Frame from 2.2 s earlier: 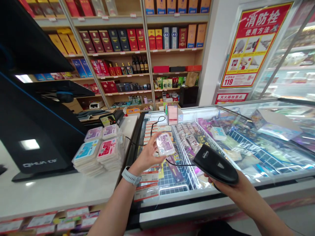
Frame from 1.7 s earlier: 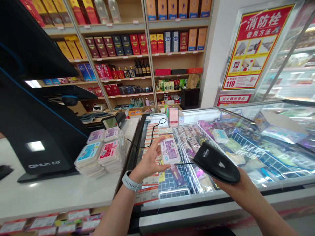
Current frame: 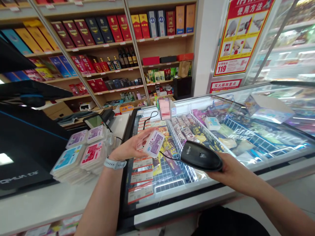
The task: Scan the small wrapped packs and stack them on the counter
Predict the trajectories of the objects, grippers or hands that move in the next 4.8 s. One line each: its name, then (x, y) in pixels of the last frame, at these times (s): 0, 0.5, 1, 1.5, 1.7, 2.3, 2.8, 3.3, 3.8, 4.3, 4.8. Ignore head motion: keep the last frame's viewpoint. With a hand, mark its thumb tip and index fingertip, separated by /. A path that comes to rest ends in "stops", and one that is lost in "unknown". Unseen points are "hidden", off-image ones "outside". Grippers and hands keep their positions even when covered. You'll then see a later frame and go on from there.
black handheld barcode scanner: (201, 157) (199, 158) (199, 158) (198, 159) (198, 159) (197, 158) (218, 150) (256, 151) (260, 150) (255, 149) (249, 149)
small pack with purple label: (154, 144) (155, 144) (155, 145) (155, 145) (155, 145) (155, 145) (168, 140) (204, 119) (214, 120) stops
left hand: (149, 158)/(155, 129) (149, 159)/(156, 130) (149, 159)/(156, 130) (149, 160)/(155, 131) (149, 160)/(155, 130) (149, 160)/(155, 131) (166, 150)/(167, 129) (208, 127)/(197, 113) (217, 129)/(207, 115) (215, 137)/(213, 128) (159, 165)/(161, 151)
right hand: (209, 172)/(207, 171) (208, 173)/(207, 172) (208, 172)/(206, 172) (208, 173)/(204, 171) (208, 172)/(205, 171) (205, 171)/(202, 169) (216, 165)/(213, 163) (245, 156)/(236, 153) (247, 155)/(239, 153) (242, 154)/(234, 151) (235, 159)/(230, 153)

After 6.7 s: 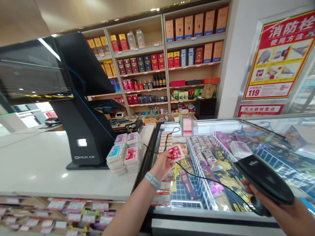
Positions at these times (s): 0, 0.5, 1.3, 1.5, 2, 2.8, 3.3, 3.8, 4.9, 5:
black handheld barcode scanner: (264, 181) (265, 179) (259, 179) (260, 179) (258, 179) (250, 177) (232, 173) (213, 165) (210, 171) (210, 171)
small pack with red label: (175, 154) (187, 155) (182, 159) (181, 159) (180, 157) (180, 154) (181, 148) (180, 145) stops
left hand: (172, 156)/(173, 152) (185, 157)/(184, 153) (180, 148)/(185, 152) (179, 147)/(187, 151) (173, 145)/(186, 148) (178, 148)/(180, 147) (181, 148)/(180, 146) (179, 148)/(177, 144) stops
right hand: (251, 192)/(247, 183) (252, 187)/(248, 182) (247, 189)/(245, 182) (246, 188)/(243, 182) (246, 188)/(244, 181) (242, 187)/(239, 182) (232, 186)/(232, 184) (219, 179)/(215, 174) (216, 185)/(212, 176) (216, 184)/(212, 177)

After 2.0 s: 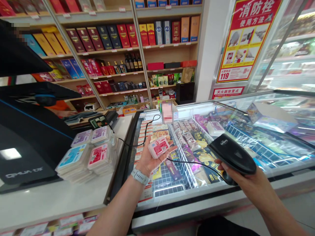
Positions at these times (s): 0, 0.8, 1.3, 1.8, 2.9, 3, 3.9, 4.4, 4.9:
black handheld barcode scanner: (232, 155) (225, 155) (210, 154) (192, 151) (190, 156) (190, 156) (190, 156) (189, 156) (194, 155)
small pack with red label: (159, 147) (160, 144) (161, 138) (159, 134) (158, 134) (158, 134) (158, 134) (158, 135) (163, 138)
left hand: (151, 135)/(166, 137) (157, 138)/(159, 137) (160, 138)/(159, 135) (158, 138)/(156, 134) (158, 138)/(155, 134) (158, 138)/(155, 134) (159, 139)/(156, 134) (159, 138)/(156, 133) (164, 141)/(161, 136)
right hand: (222, 167)/(219, 160) (219, 167)/(216, 161) (210, 168)/(210, 166) (198, 163)/(195, 158) (196, 169)/(192, 162) (196, 169)/(192, 162) (196, 170)/(192, 162) (195, 170)/(191, 162) (200, 169)/(195, 161)

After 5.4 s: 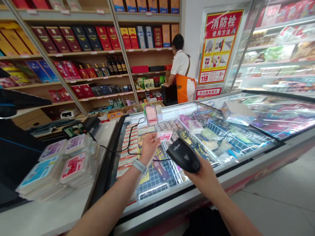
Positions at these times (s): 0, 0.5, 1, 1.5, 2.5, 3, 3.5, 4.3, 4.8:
black handheld barcode scanner: (183, 156) (193, 156) (197, 156) (193, 156) (190, 161) (189, 161) (189, 161) (194, 159) (196, 157)
small pack with red label: (164, 136) (193, 123) stops
small pack with red label: (74, 167) (74, 167) (74, 167) (74, 167) (74, 167) (74, 167) (105, 158) (148, 145) (161, 151)
left hand: (162, 139)/(160, 135) (190, 126)/(197, 122) (197, 130)/(199, 127) (191, 133)/(192, 125) (129, 163)/(132, 149) unknown
right hand: (186, 168)/(183, 161) (192, 168)/(192, 165) (193, 169)/(193, 167) (191, 168)/(190, 163) (189, 172)/(189, 164) (189, 174)/(188, 168) (190, 174)/(188, 166) (192, 170)/(191, 162) (189, 169)/(191, 161)

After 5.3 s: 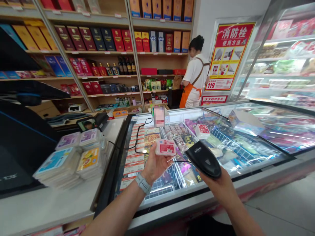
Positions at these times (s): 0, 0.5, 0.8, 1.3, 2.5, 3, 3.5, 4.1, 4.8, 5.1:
black handheld barcode scanner: (203, 159) (206, 161) (205, 161) (193, 158) (180, 156) stops
small pack with red label: (166, 147) (166, 146) (165, 141) (160, 136) (153, 134) stops
left hand: (156, 142)/(170, 143) (156, 142)/(167, 143) (156, 141)/(162, 140) (155, 140)/(158, 136) (149, 137)/(151, 134) stops
right hand: (200, 172)/(199, 165) (199, 171)/(200, 165) (197, 172)/(197, 165) (193, 171)/(191, 164) (184, 169)/(182, 161) (184, 170)/(180, 161) (183, 170)/(181, 164) (183, 170)/(180, 160) stops

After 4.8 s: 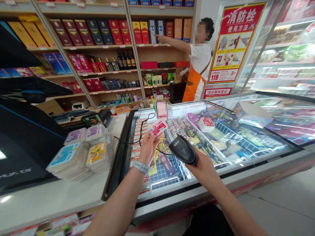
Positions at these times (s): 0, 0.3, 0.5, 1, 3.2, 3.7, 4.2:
black handheld barcode scanner: (183, 150) (183, 150) (183, 150) (183, 150) (205, 153) (205, 153) (202, 154)
small pack with red label: (158, 128) (158, 129) (158, 128) (158, 128) (197, 127) (200, 125) (200, 127)
left hand: (154, 132)/(156, 129) (154, 132)/(155, 129) (154, 132)/(156, 129) (154, 132)/(155, 129) (197, 132)/(199, 133) (200, 133)/(204, 130) (189, 137)/(190, 134)
right hand: (187, 162)/(185, 153) (188, 162)/(185, 152) (188, 162)/(184, 153) (188, 162)/(185, 154) (203, 163)/(201, 152) (202, 162)/(200, 154) (202, 165)/(199, 158)

